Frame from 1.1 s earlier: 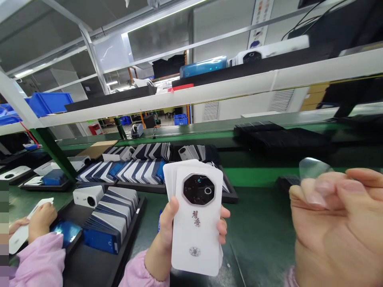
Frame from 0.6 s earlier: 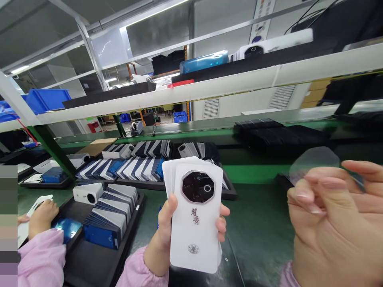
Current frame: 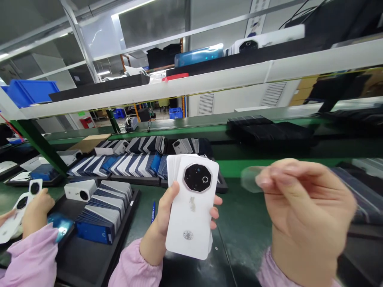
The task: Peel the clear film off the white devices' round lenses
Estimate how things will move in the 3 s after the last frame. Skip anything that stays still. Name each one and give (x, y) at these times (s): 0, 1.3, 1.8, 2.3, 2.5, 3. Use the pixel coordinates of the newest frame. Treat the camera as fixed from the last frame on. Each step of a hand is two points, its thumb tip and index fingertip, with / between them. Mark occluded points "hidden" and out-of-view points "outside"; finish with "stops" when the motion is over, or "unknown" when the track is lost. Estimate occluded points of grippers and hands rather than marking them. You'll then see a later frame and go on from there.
stack of white phone back covers: (188, 204) (183, 197) (172, 195) (179, 201) (191, 204) (195, 209)
white phone back cover with round lens: (192, 206) (209, 203) (210, 208) (208, 241) stops
left hand: (174, 181)/(215, 194) (197, 186)/(194, 178) (171, 190)/(185, 172) (161, 172)/(203, 181) (180, 181)/(212, 199) (199, 200)/(215, 213)
right hand: (267, 173)/(280, 175) (201, 182)/(210, 164) (197, 182)/(198, 178) (207, 190)/(213, 193) (222, 186)/(222, 181) (217, 187)/(221, 188)

